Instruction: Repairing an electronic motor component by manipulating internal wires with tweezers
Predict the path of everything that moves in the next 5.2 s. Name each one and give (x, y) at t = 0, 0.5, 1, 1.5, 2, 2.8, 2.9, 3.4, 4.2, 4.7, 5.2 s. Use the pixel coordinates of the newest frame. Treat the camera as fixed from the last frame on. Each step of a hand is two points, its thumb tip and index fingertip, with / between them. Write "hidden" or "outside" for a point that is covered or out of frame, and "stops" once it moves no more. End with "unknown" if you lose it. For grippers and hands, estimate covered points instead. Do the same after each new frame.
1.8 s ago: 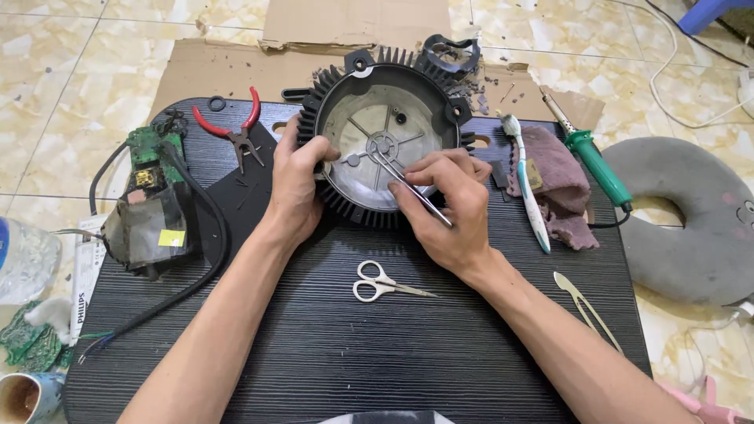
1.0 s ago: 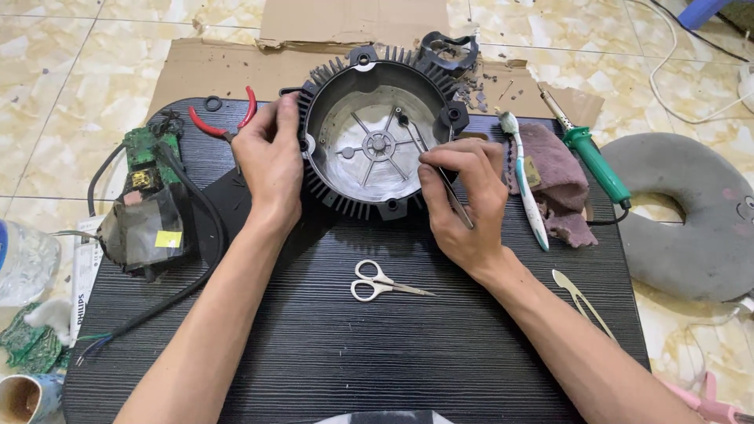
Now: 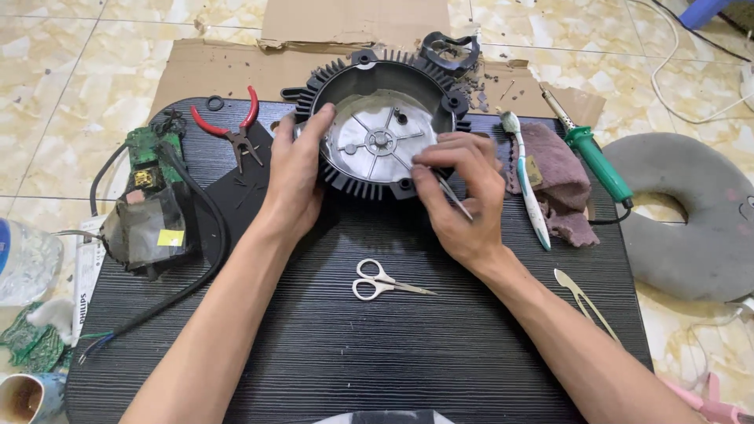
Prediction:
round black finned motor housing: (381, 131) (384, 132) (388, 135) (388, 135) (389, 135) (389, 135) (387, 135) (396, 134) (396, 134) (383, 134) (384, 135)
metal tweezers: (441, 183) (417, 204) (389, 219) (391, 218) (390, 217) (363, 203) (358, 205) (356, 200) (377, 225) (399, 223) (396, 217)
left hand: (337, 110)/(311, 110) (308, 98)/(313, 95) (309, 110)/(316, 95) (301, 113)/(314, 94) (297, 123)/(305, 105) (301, 122)/(313, 112) (304, 126)/(311, 115) (306, 130)/(313, 117) (318, 104)/(324, 105) (344, 162)/(316, 93) (342, 164)/(308, 101)
right hand: (412, 164)/(415, 161) (385, 193)/(387, 187) (366, 212)/(364, 208) (370, 211)/(365, 205) (381, 216)/(366, 203) (337, 206)/(336, 193) (336, 218)/(335, 202) (335, 201)/(339, 188) (365, 222)/(359, 210) (385, 220)/(378, 216) (368, 210)/(363, 204)

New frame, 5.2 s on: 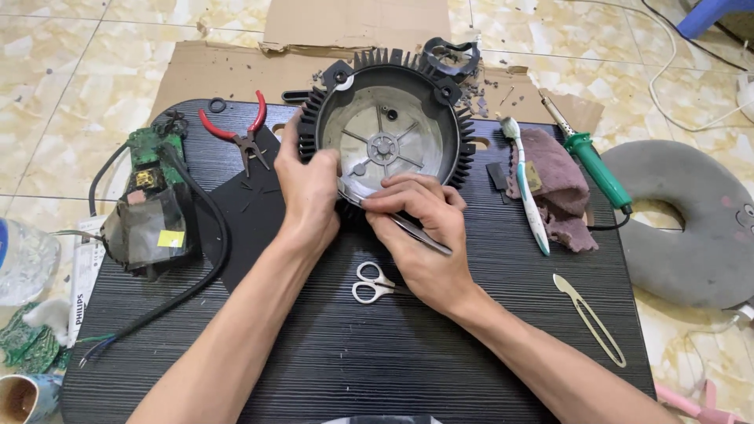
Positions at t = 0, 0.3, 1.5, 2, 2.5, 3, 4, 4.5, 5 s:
metal tweezers: (397, 220) (406, 224) (405, 214) (394, 210) (404, 213) (403, 214) (403, 211) (388, 194) (392, 191)
left hand: (344, 168)/(310, 104) (341, 167)/(311, 106) (333, 163)/(298, 104) (336, 166)/(304, 109) (339, 158)/(305, 108) (338, 135)/(308, 106) stops
right hand: (369, 213)/(365, 207) (383, 218)/(379, 212) (381, 213)/(378, 212) (364, 201)/(361, 201) (376, 210)/(375, 205) (373, 204)/(373, 205) (374, 201)/(378, 200) (356, 188)/(357, 182) (359, 189)/(357, 184)

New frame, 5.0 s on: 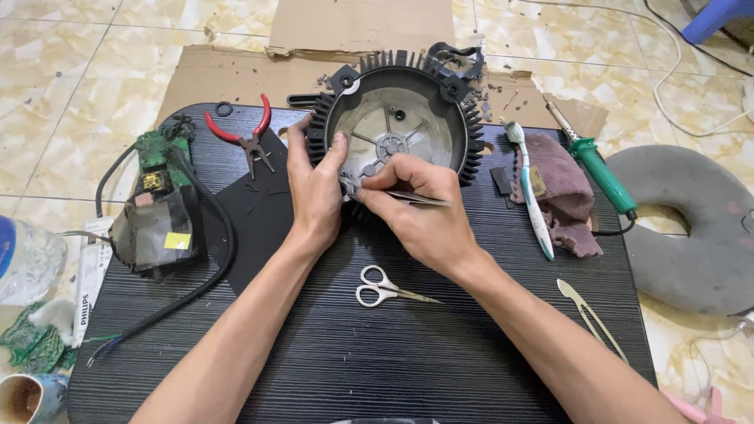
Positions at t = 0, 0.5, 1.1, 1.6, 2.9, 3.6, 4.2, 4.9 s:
metal tweezers: (397, 194) (407, 201) (421, 208) (459, 203) (431, 195) (450, 194) (447, 193) (472, 195)
left hand: (343, 132)/(316, 113) (340, 129)/(314, 109) (350, 127)/(332, 99) (351, 116)/(341, 81) (338, 153)/(322, 92) (339, 155)/(322, 93) (338, 156)/(322, 93) (336, 136)/(321, 79)
right hand: (365, 192)/(363, 187) (375, 196)/(378, 195) (386, 203)/(395, 207) (419, 202)/(426, 203) (394, 196)/(397, 191) (404, 198)/(409, 190) (411, 198)/(411, 190) (424, 195)/(439, 196)

